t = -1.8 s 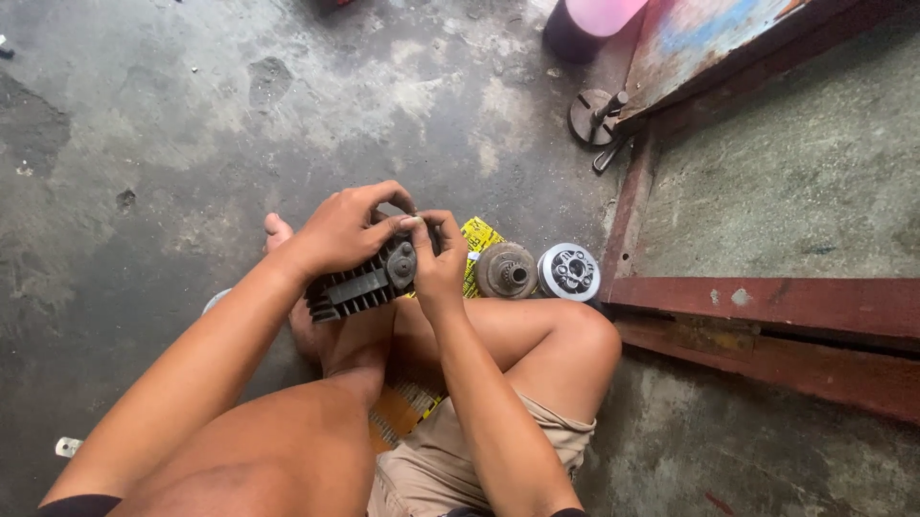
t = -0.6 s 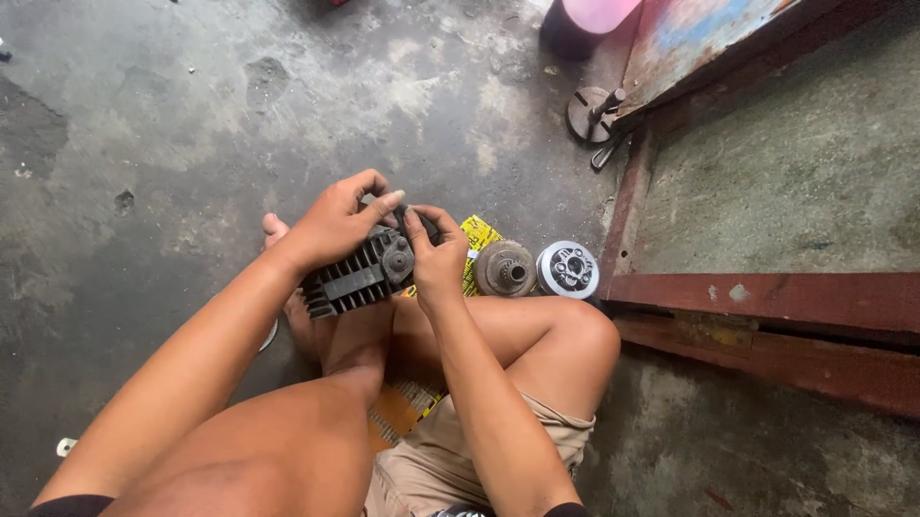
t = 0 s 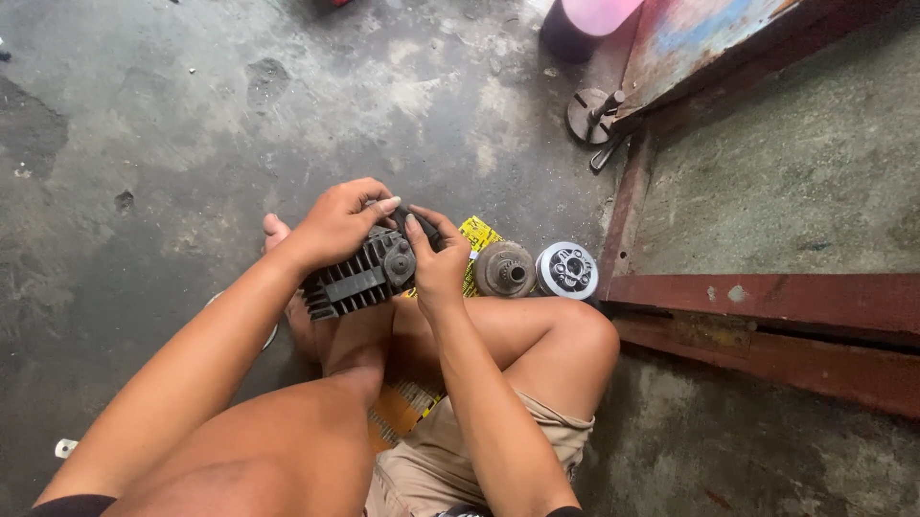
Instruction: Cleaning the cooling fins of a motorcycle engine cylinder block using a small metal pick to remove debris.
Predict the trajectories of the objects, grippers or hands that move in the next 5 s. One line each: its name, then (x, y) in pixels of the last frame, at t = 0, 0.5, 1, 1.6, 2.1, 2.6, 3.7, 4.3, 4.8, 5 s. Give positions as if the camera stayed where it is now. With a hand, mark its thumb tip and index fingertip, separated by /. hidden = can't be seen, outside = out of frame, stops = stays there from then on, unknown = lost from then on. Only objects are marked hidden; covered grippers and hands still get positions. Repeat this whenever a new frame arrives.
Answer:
small dark-handled metal pick: (421, 225) (407, 223) (404, 223) (403, 219) (417, 226) stops
right hand: (407, 220)/(411, 209) (408, 229)/(405, 209) (415, 238)/(402, 209) (402, 216)/(405, 206) (398, 218)/(407, 206) (399, 217)/(412, 203) (397, 211)/(400, 203) stops

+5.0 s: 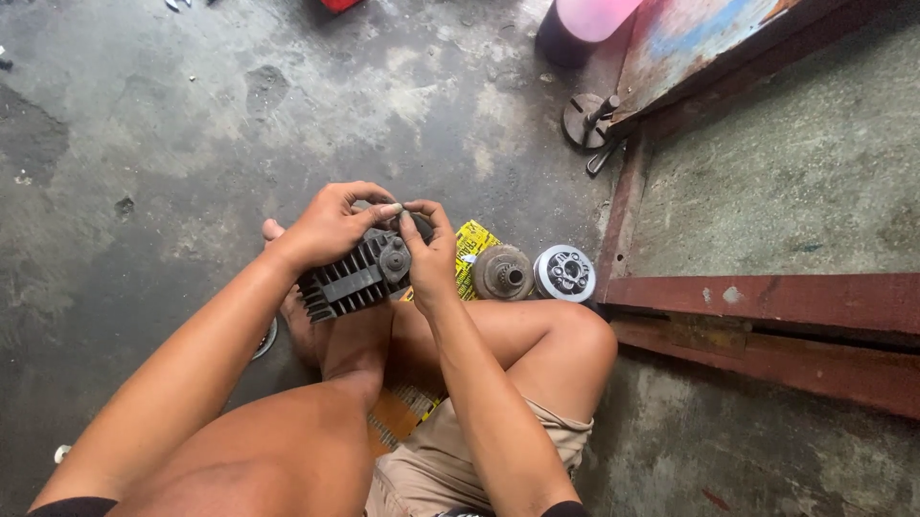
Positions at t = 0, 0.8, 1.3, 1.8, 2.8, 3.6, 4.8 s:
left hand: (391, 210)/(395, 208) (385, 209)/(394, 206) (387, 209)/(393, 208) (388, 204)/(392, 210) (386, 197)/(384, 214) (385, 207)/(383, 208) (378, 213)/(369, 226)

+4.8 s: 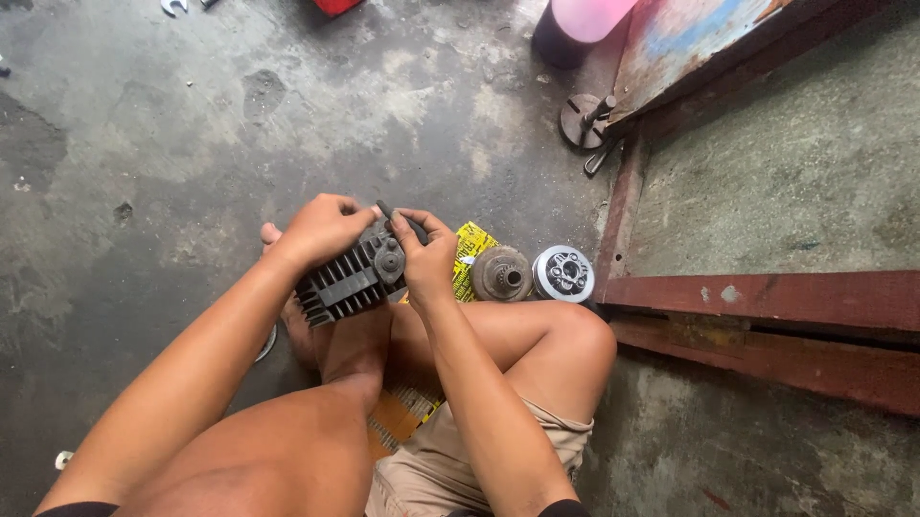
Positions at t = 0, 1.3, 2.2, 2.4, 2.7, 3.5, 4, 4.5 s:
finned engine cylinder block: (349, 274) (350, 273) (353, 301) (357, 297) (360, 297) (360, 279) (353, 292) (359, 294)
small dark-handled metal pick: (404, 223) (416, 225) (437, 288) (439, 290) (443, 293) (441, 299) (405, 346) (407, 355)
left hand: (375, 215)/(367, 228) (333, 228)/(291, 231) (371, 255)/(361, 259) (372, 251)/(355, 254) (358, 248)/(365, 246) (327, 210)/(358, 226) (347, 197)/(376, 236) (361, 227)/(387, 244)
right hand: (394, 215)/(395, 212) (410, 218)/(411, 214) (430, 275)/(428, 273) (432, 274)/(429, 274) (434, 279)/(429, 280) (434, 286)/(435, 285) (393, 342)/(400, 333) (392, 352)/(401, 342)

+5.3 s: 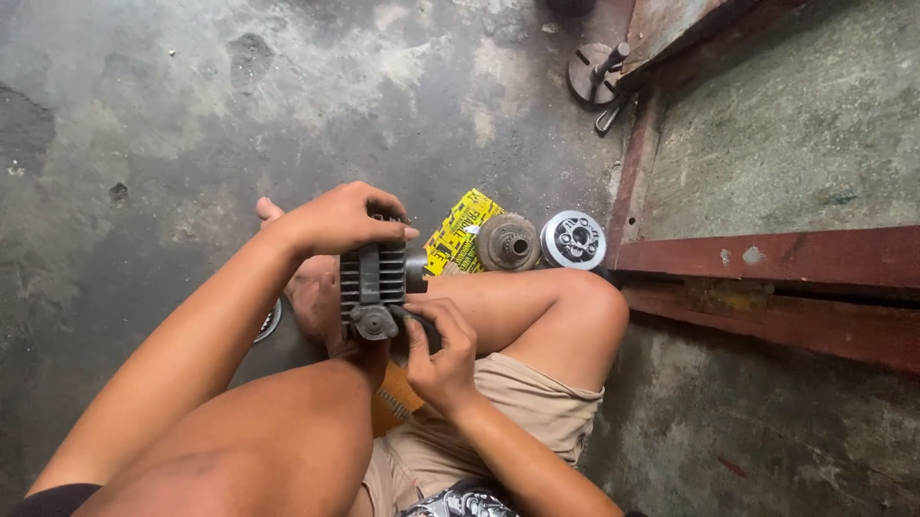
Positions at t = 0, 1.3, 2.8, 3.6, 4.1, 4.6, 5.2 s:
small dark-handled metal pick: (418, 323) (400, 310) (406, 308) (408, 304) (405, 304) hidden hidden
right hand: (408, 315)/(402, 309) (399, 296)/(388, 293) (408, 290)/(401, 294) (420, 283)/(407, 292) (414, 283)/(401, 293) (403, 288)/(389, 294) (417, 281)/(396, 289)

